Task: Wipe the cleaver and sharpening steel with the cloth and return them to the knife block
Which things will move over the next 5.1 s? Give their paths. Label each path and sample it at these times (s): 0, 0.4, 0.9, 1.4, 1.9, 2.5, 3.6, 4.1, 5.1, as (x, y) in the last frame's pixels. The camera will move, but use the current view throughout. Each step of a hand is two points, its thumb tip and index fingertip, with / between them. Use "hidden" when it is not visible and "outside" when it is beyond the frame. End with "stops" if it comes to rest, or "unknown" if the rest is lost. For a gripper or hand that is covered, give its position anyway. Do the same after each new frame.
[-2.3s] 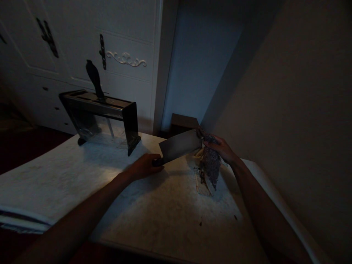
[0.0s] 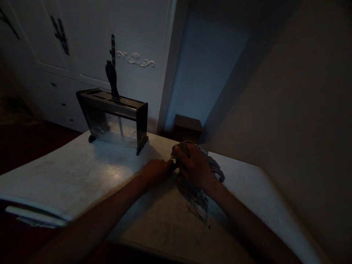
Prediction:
black-handled cleaver: (176, 156) (180, 157) (185, 155) (183, 150) (178, 143) (184, 142) (180, 142) (184, 139) (193, 140)
patterned gray cloth: (197, 187) (200, 185) (210, 175) (217, 171) (203, 183) (197, 190) (198, 175) (199, 179) (198, 184)
left hand: (171, 169)/(169, 166) (169, 171)/(168, 166) (170, 171)/(169, 165) (168, 167)/(167, 166) (169, 164)/(167, 164) (172, 167)/(174, 162) (176, 163)/(172, 163) (182, 164)/(175, 168) (178, 168)/(166, 172)
right hand: (182, 162)/(175, 147) (191, 159)/(186, 143) (207, 150)/(203, 141) (219, 144)/(220, 141) (198, 151)/(203, 142) (178, 163)/(180, 160) (202, 143)/(207, 145) (197, 148)/(201, 147) (186, 160)/(187, 152)

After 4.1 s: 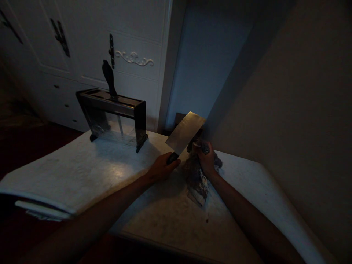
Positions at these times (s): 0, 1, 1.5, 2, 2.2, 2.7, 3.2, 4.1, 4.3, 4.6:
black-handled cleaver: (182, 136) (191, 137) (188, 138) (184, 138) (183, 138) (182, 140) (184, 142) (182, 141) stops
patterned gray cloth: (198, 175) (195, 179) (194, 180) (197, 184) (197, 183) (193, 183) (195, 188) (199, 189) (200, 187) (198, 184)
left hand: (181, 160)/(174, 164) (177, 164)/(165, 168) (175, 176)/(172, 174) (175, 173)/(168, 168) (177, 173)/(167, 166) (167, 164)/(168, 162) (165, 161)/(165, 160) (165, 161)/(164, 160) (171, 160)/(167, 162) (179, 160)/(170, 165)
right hand: (195, 145)/(199, 144) (184, 156)/(184, 148) (178, 169)/(176, 162) (182, 165)/(179, 159) (185, 161)/(184, 155) (184, 160)/(181, 151) (177, 161)/(171, 157) (177, 165)/(173, 165) (180, 162)/(176, 157) (189, 160)/(190, 152)

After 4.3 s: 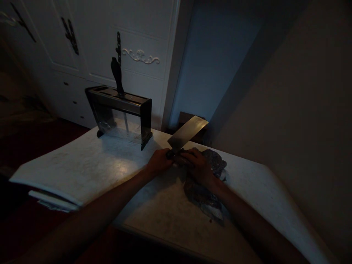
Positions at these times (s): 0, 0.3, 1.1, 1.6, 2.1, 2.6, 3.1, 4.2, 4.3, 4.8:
black-handled cleaver: (184, 136) (185, 138) (190, 152) (190, 152) (187, 154) (187, 154) (187, 151) (190, 128) (190, 125) (191, 124)
patterned gray cloth: (203, 187) (202, 184) (208, 168) (214, 169) (215, 169) (215, 170) (214, 170) (203, 171) (200, 170) (187, 182)
left hand: (175, 158)/(171, 160) (184, 159)/(174, 163) (179, 172)/(171, 169) (175, 169)/(170, 167) (169, 170)/(166, 166) (170, 169)/(166, 165) (174, 163)/(166, 163) (176, 141)/(175, 154) (176, 141)/(176, 154) unknown
right hand: (185, 161)/(180, 155) (193, 159)/(194, 151) (212, 145)/(211, 136) (213, 140)/(213, 137) (212, 142)/(211, 135) (209, 143)/(209, 138) (209, 142)/(211, 140) (209, 138)/(200, 143) (206, 137)/(194, 143) (188, 146)/(183, 150)

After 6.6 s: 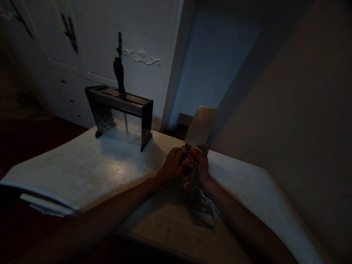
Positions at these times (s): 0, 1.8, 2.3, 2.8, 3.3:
black-handled cleaver: (198, 133) (216, 129) (217, 133) (203, 134) (212, 136)
patterned gray cloth: (197, 189) (200, 181) (197, 180) stops
left hand: (189, 161)/(189, 153) (185, 159)/(181, 159) (186, 167)/(187, 164) (175, 157)/(178, 152) (188, 168)/(184, 156)

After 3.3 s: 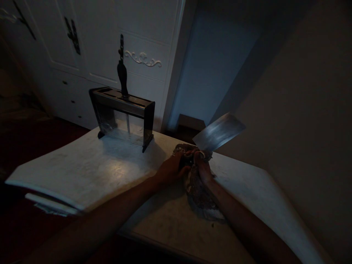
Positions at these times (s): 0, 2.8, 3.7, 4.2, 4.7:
black-handled cleaver: (213, 137) (205, 146) (126, 51) (112, 39) (118, 46)
patterned gray cloth: (197, 182) (199, 174) (195, 169) (194, 165) (193, 164)
left hand: (189, 168)/(186, 157) (194, 160)/(187, 147) unknown
right hand: (196, 152)/(191, 154) (205, 150)/(203, 151) (203, 150)/(199, 153) (201, 149)/(196, 152) (200, 150)/(196, 153)

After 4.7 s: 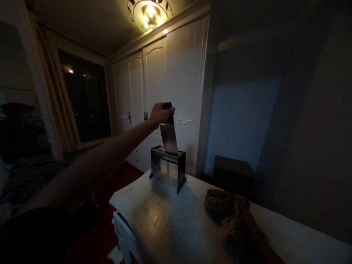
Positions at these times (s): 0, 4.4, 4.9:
black-handled cleaver: (168, 134) (176, 152) (176, 152)
left hand: (176, 109)/(173, 111) (166, 114)/(164, 115) (170, 108)/(166, 107)

